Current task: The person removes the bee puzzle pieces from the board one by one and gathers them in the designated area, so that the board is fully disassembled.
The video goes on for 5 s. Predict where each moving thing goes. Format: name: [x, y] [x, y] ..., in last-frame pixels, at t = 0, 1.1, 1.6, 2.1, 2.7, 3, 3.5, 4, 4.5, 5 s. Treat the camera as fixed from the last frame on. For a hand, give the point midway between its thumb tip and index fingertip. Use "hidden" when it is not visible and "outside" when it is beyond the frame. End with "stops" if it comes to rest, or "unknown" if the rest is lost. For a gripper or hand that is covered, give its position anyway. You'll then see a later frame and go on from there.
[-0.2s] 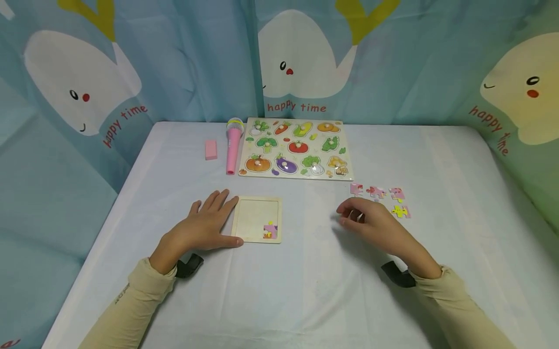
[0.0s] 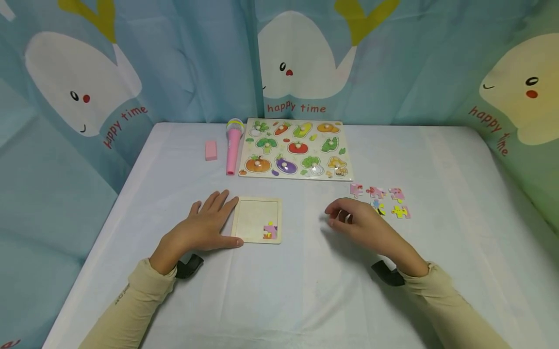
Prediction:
pink bee puzzle corner piece with orange and yellow patch: [271, 232] [271, 232] [270, 232] [268, 232] [276, 230] [287, 228] [308, 223] [336, 218] [369, 222] [389, 224]
right hand: [339, 219] [287, 228] [278, 232] [277, 230] [291, 224] [301, 222] [322, 217] [349, 212] [383, 213] [406, 215]

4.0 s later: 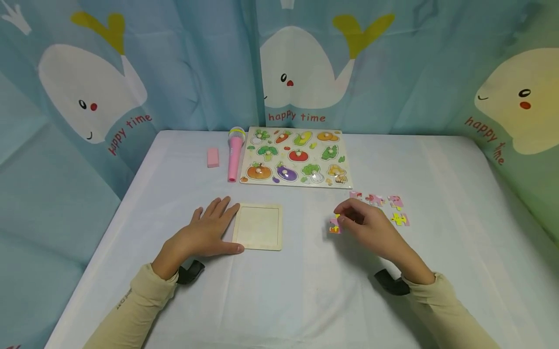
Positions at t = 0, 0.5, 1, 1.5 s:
pink bee puzzle corner piece with orange and yellow patch: [335, 224] [368, 228] [388, 230] [407, 235]
right hand: [349, 218] [382, 219] [404, 221] [418, 227]

